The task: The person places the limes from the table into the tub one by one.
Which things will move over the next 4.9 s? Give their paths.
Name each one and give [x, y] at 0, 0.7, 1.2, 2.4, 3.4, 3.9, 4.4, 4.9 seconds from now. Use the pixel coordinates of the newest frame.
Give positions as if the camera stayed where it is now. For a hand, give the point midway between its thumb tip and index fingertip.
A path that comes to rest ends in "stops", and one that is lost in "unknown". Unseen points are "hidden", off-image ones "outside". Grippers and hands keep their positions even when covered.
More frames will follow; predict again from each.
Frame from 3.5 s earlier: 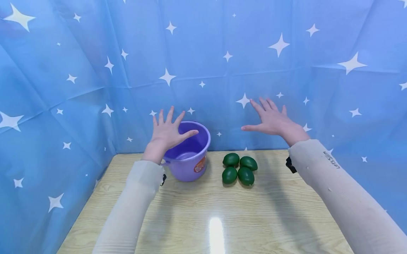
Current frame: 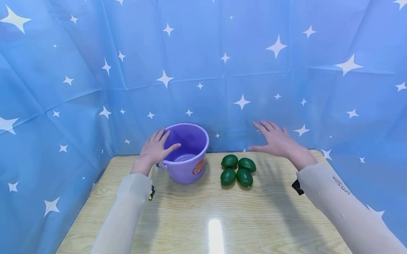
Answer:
right hand: [255, 135] [256, 147] [254, 156] [255, 167] [253, 173] [252, 174] stops

